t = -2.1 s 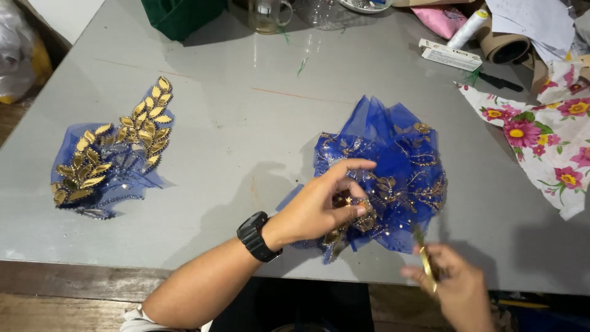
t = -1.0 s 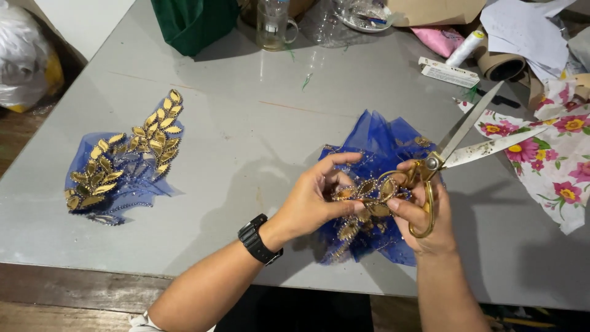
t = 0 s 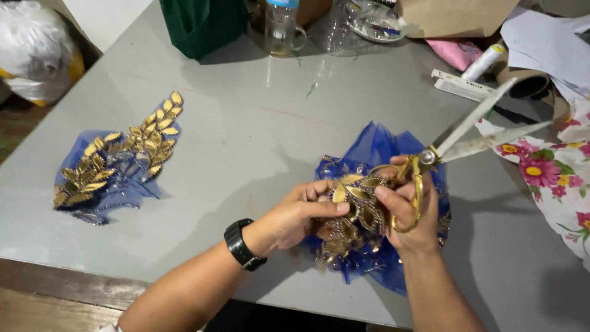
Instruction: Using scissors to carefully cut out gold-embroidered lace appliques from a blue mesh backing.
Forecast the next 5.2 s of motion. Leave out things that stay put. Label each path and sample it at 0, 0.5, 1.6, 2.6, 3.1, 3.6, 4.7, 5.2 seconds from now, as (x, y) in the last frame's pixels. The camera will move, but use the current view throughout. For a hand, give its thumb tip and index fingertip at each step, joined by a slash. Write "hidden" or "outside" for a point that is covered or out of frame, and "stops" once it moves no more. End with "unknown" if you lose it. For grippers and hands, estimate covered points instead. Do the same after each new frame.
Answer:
gold-handled scissors: (429, 159) (401, 157) (408, 152) (378, 165) (378, 165) (391, 162) (426, 253) (405, 212)
gold leaf lace applique: (353, 214) (319, 180) (326, 179) (314, 190) (306, 193) (318, 214) (322, 230) (335, 240)
left hand: (355, 205)/(359, 191) (325, 154)/(316, 165) (323, 154)/(336, 163) (321, 155)/(317, 159) (327, 168)/(320, 160) (337, 179)/(330, 176) (344, 222)/(337, 182) (353, 207)/(371, 204)
right hand: (373, 189)/(392, 161) (369, 201)/(372, 162) (376, 193)/(384, 163) (353, 208)/(357, 173) (352, 200)/(359, 170) (353, 196)/(367, 166) (422, 299)/(435, 264) (365, 246)/(383, 213)

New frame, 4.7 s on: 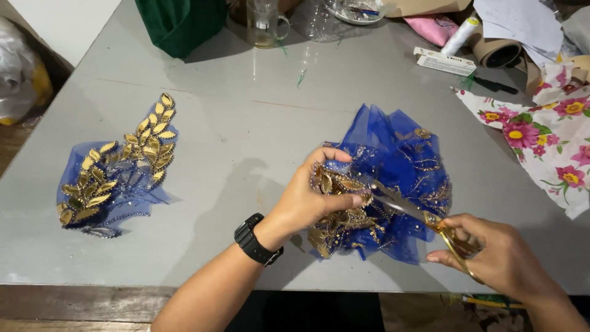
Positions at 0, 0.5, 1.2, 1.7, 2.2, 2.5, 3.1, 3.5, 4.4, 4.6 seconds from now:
gold-handled scissors: (431, 220) (411, 184) (413, 186) (436, 219) (437, 230) (435, 230) (440, 234) (443, 235) (450, 235) (451, 234)
gold leaf lace applique: (339, 210) (349, 219) (351, 221) (347, 210) (341, 220) (341, 219) (341, 222) (341, 223) (337, 227) (337, 226)
left hand: (360, 200)/(348, 163) (366, 184)/(381, 180) (370, 206)/(366, 197) (369, 201)/(367, 197) (372, 211)/(361, 208) (371, 214)/(364, 190) (376, 217)/(371, 215) (376, 220)/(369, 216) (372, 228)/(370, 221) (374, 230)/(368, 221)
right hand: (433, 263)/(441, 229) (377, 221)/(390, 188) (385, 217)/(395, 188) (424, 253)/(426, 225) (444, 273)/(453, 237) (444, 273)/(452, 238) (449, 275)/(457, 242) (452, 275)/(461, 248) (469, 280)/(471, 238) (469, 277)/(470, 242)

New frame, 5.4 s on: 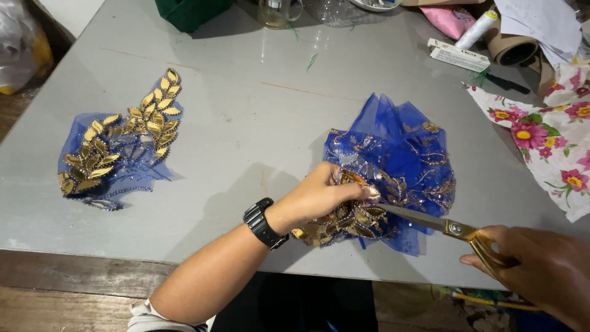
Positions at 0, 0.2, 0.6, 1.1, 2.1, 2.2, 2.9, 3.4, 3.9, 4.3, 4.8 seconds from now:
gold leaf lace applique: (345, 215) (347, 212) (350, 213) (351, 210) (352, 220) (351, 220) (352, 222) stops
left hand: (373, 190)/(351, 204) (368, 184)/(348, 190) (372, 183)/(358, 197) (375, 187)/(375, 194) (381, 207)/(381, 213) (383, 208)/(379, 215) (382, 211)/(382, 217) stops
right hand: (470, 270)/(475, 234) (471, 271)/(483, 246) (474, 272)/(478, 239) (470, 266)/(475, 240) (480, 275)/(475, 240) (480, 273)/(474, 239) (483, 276)/(469, 240) (481, 279)/(477, 258) (482, 280)/(493, 260) (482, 280)/(480, 259) (484, 279)/(484, 258)

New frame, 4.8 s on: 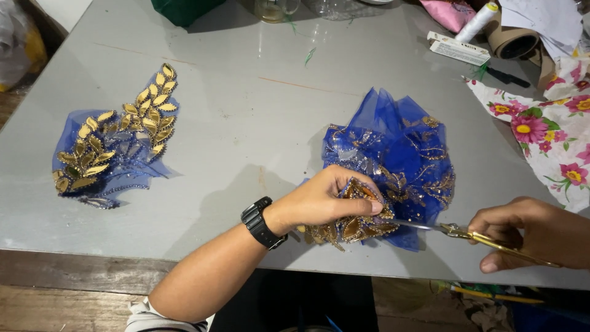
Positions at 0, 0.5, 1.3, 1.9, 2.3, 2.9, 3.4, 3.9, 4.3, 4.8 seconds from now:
gold-handled scissors: (452, 230) (456, 227) (458, 226) (424, 236) (426, 224) (429, 225) (427, 226) (432, 222) (430, 220) (437, 230)
gold leaf lace applique: (352, 218) (353, 220) (349, 214) (356, 200) (358, 199) (358, 201) (359, 201) (359, 203) (343, 213) (343, 213)
left hand: (382, 208)/(380, 213) (382, 211)/(383, 216) (382, 192)/(381, 201) (370, 177)/(365, 162) (373, 183)/(369, 164) (374, 184)/(370, 168) (376, 185)/(371, 166) (372, 185)/(384, 164) (363, 189)/(370, 178) (304, 207)/(321, 170)
right hand: (482, 271)/(482, 250) (484, 266)/(491, 242) (479, 264)/(481, 238) (412, 262)/(434, 244) (416, 253)/(437, 235) (419, 252)/(443, 238) (418, 255)/(444, 238) (424, 254)/(455, 244) (433, 240)/(461, 239) (418, 258)/(432, 241)

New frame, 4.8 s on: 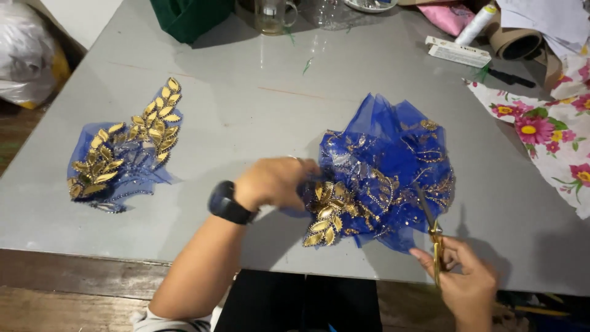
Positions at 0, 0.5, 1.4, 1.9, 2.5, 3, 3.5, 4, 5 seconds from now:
gold-handled scissors: (435, 232) (462, 229) (426, 166) (413, 219) (373, 231) (370, 227) (371, 227) (375, 229) (384, 233)
gold leaf lace applique: (332, 212) (340, 211) (355, 196) stops
left hand: (300, 210)/(318, 173) (346, 193)/(343, 192) (341, 183)/(337, 156) (340, 179)/(334, 152) (344, 181)/(340, 158) (345, 184)/(341, 160) (344, 182)/(340, 160) (346, 185)/(343, 158) (348, 191)/(346, 157)
right hand: (416, 260)/(431, 244) (414, 247)/(432, 212) (379, 185)/(401, 162) (379, 245)/(392, 225) (350, 252)/(376, 245) (349, 250)/(373, 238) (348, 251)/(371, 238) (356, 255)/(380, 243) (365, 261)/(391, 246)

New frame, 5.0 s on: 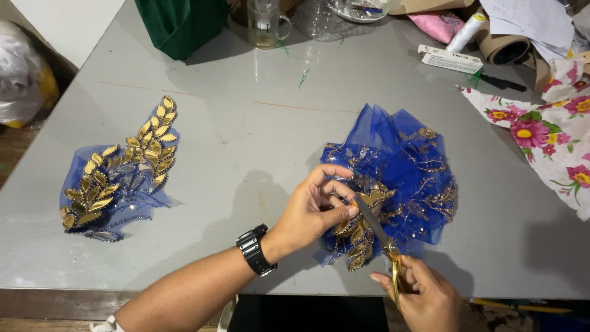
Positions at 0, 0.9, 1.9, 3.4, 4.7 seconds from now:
gold-handled scissors: (392, 249) (405, 245) (377, 229) (378, 228) (422, 150)
gold leaf lace applique: (363, 221) (359, 222) (354, 217) (355, 219) (330, 201)
left hand: (356, 211)/(351, 177) (356, 214)/(355, 175) (343, 194)/(334, 158) (345, 195)/(337, 159) (351, 193)/(346, 182)
right hand: (373, 279)/(399, 263) (393, 281)/(399, 266) (354, 261)/(375, 244) (359, 257)/(378, 242) (366, 180)/(386, 154)

